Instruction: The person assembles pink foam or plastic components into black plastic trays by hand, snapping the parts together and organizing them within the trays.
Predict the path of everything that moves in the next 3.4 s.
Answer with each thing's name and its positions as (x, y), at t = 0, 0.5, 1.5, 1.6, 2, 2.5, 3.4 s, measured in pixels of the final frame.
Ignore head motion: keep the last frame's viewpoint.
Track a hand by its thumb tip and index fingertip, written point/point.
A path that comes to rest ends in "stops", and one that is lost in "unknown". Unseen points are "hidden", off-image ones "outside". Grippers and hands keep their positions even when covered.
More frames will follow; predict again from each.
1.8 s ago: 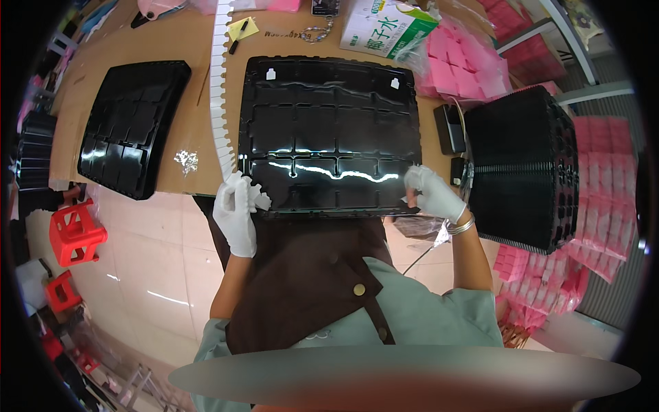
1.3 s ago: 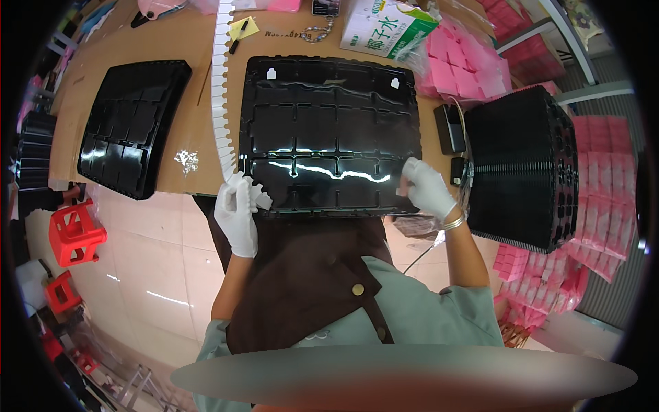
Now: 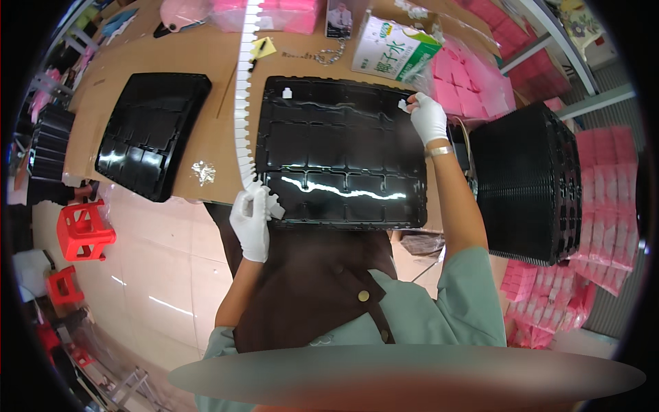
long white adhesive tab strip: (241, 111) (235, 108) (224, 111) (218, 112) (196, 119) (196, 136) (217, 132)
small white adhesive tab: (287, 94) (287, 94) (287, 94) (289, 94) (286, 94) (284, 130) hidden
left hand: (261, 191)/(265, 194) (266, 195)/(268, 193) (254, 197)/(259, 193) (245, 204)/(249, 197) (227, 206)/(234, 200) (225, 207)/(235, 205) (248, 202)/(246, 198)
right hand: (413, 108)/(411, 104) (408, 105)/(406, 105) (304, 93)/(301, 91) (298, 90)/(298, 87) (293, 91)/(297, 89) (299, 123)/(299, 122) (296, 201)/(293, 203)

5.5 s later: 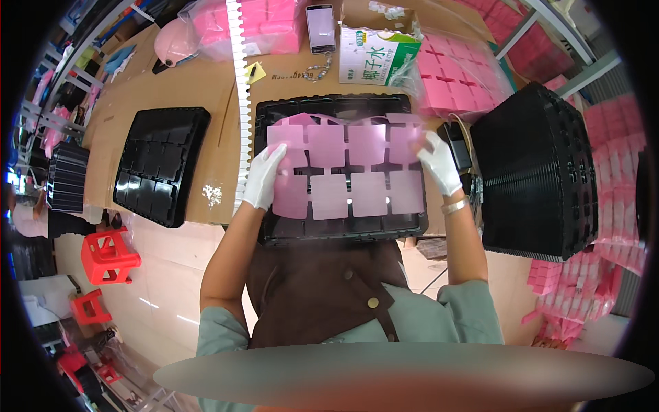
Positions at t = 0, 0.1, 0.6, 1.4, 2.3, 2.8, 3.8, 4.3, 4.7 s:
black plastic tray: (342, 168) (342, 168) (342, 168) (342, 168) (342, 168) (342, 168) (342, 168) (336, 162) (165, 142)
pink foam grid sheet: (346, 168) (345, 135) (340, 146) (341, 164) (339, 166) (341, 162) (340, 166) (336, 163) (166, 141)
left hand: (284, 147)/(288, 146) (269, 123)/(273, 120) (276, 148)/(276, 141) (273, 208)/(248, 177) (309, 137)/(290, 110) (305, 138)/(288, 121) (260, 227)/(261, 213) (272, 215)/(253, 199) (122, 277)/(119, 256)
right hand: (419, 146)/(424, 137) (425, 113)/(422, 110) (408, 136)/(407, 139) (407, 165)/(410, 158) (366, 141)/(385, 112) (371, 138)/(389, 114) (434, 214)/(432, 212) (408, 208)/(428, 193) (392, 218)/(411, 167)

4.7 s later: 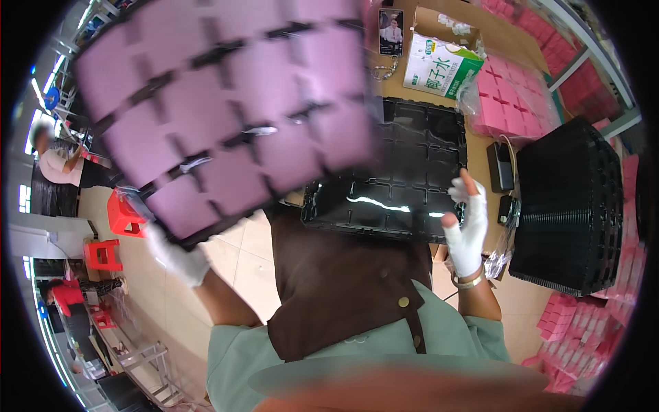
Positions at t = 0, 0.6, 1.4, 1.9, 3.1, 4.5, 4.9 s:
long white adhesive tab strip: (310, 99) (310, 99) (310, 99) (285, 111) (276, 108) (269, 125) (284, 117)
black plastic tray: (232, 103) (215, 121) (215, 130) stops
left hand: (154, 222)/(156, 201) (231, 162)/(230, 155) (300, 185)/(283, 172) (277, 189)/(283, 186) (267, 184)/(277, 184) (275, 177)/(283, 178) (288, 182)/(298, 181)
right hand: (440, 217)/(464, 174) (370, 237)/(368, 231) (363, 212)/(360, 208) (319, 192)/(316, 185) (351, 107)/(355, 96) (336, 210)/(336, 204) (306, 195)/(309, 189)

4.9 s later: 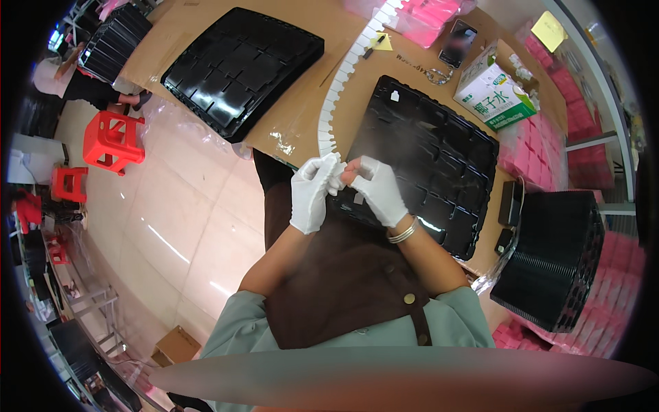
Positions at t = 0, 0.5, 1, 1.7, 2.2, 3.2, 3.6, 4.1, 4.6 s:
long white adhesive tab strip: (338, 84) (346, 75) (366, 75) (370, 88) (346, 80) (349, 86) (347, 79) (329, 66) (336, 73)
left hand: (328, 158)/(337, 159) (325, 141)/(337, 139) (344, 149)/(351, 153) (364, 153)/(373, 152) (343, 149)/(353, 146) (344, 153)/(354, 151) (339, 152)/(349, 150) (315, 156)/(324, 154) (323, 157)/(332, 158)
right hand: (344, 178)/(346, 172) (429, 169)/(431, 164) (484, 147)/(496, 135) (382, 187)/(387, 184) (464, 239)/(466, 238) (468, 241)/(467, 241) (487, 191)/(484, 189) (484, 150)/(483, 147) (486, 147)/(486, 146)

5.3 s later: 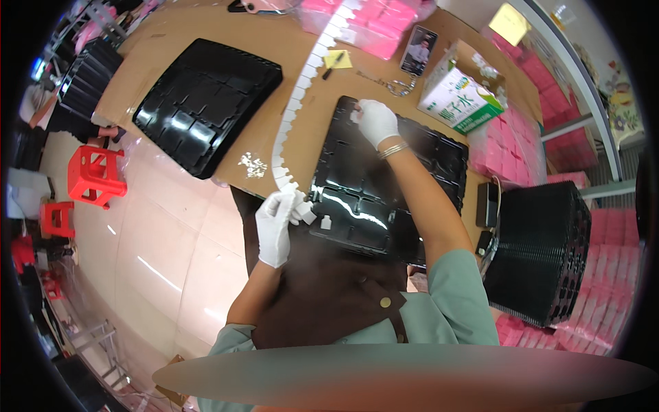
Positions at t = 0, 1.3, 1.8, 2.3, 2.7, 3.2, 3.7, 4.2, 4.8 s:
long white adhesive tab strip: (293, 105) (294, 117) (288, 127) (290, 131) (313, 125) (319, 125) (341, 87) stops
small white adhesive tab: (355, 116) (353, 116) (342, 186) hidden hidden hidden hidden hidden hidden
left hand: (288, 194)/(297, 192) (287, 196)/(297, 199) (284, 196)/(291, 198) (289, 199)/(295, 199) (296, 201)/(296, 201) (299, 200)/(298, 200) (276, 198)/(268, 184) (270, 192)/(265, 181) (312, 191)/(319, 188)
right hand: (358, 115)/(359, 113) (361, 111)/(362, 112) (359, 175)/(356, 174) (342, 220)/(337, 216) (338, 223)/(338, 221) (338, 224)/(337, 224) (494, 72)/(492, 70) (491, 152)/(490, 151) (495, 151)/(493, 149)

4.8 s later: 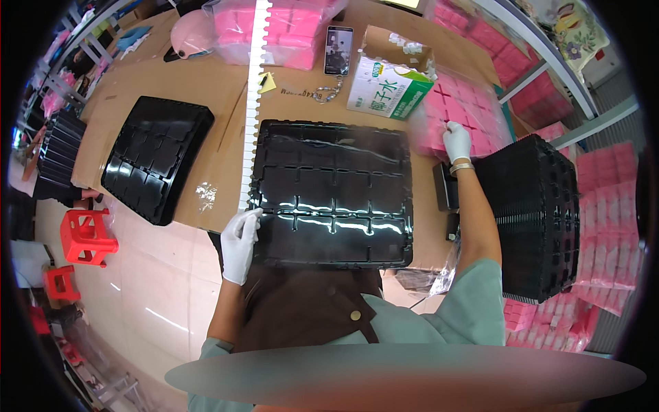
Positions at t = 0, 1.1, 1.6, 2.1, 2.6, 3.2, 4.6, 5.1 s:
pink foam grid sheet: (458, 113) (332, 180) (334, 189) (334, 191) (334, 192) (337, 191) (332, 192) (332, 181)
left hand: (251, 217)/(259, 212) (266, 180)/(271, 183) (277, 186)/(266, 172) (266, 220)/(249, 188) (308, 165)/(290, 134) (304, 160)/(287, 140) (270, 246)/(246, 208) (242, 228)/(233, 218)
right hand: (449, 129)/(448, 127) (399, 202)/(405, 199) (396, 218)/(397, 218) (404, 218)/(413, 207) (367, 175)/(387, 148) (367, 165)/(390, 144) (391, 247)/(412, 235) (409, 243)/(431, 229)

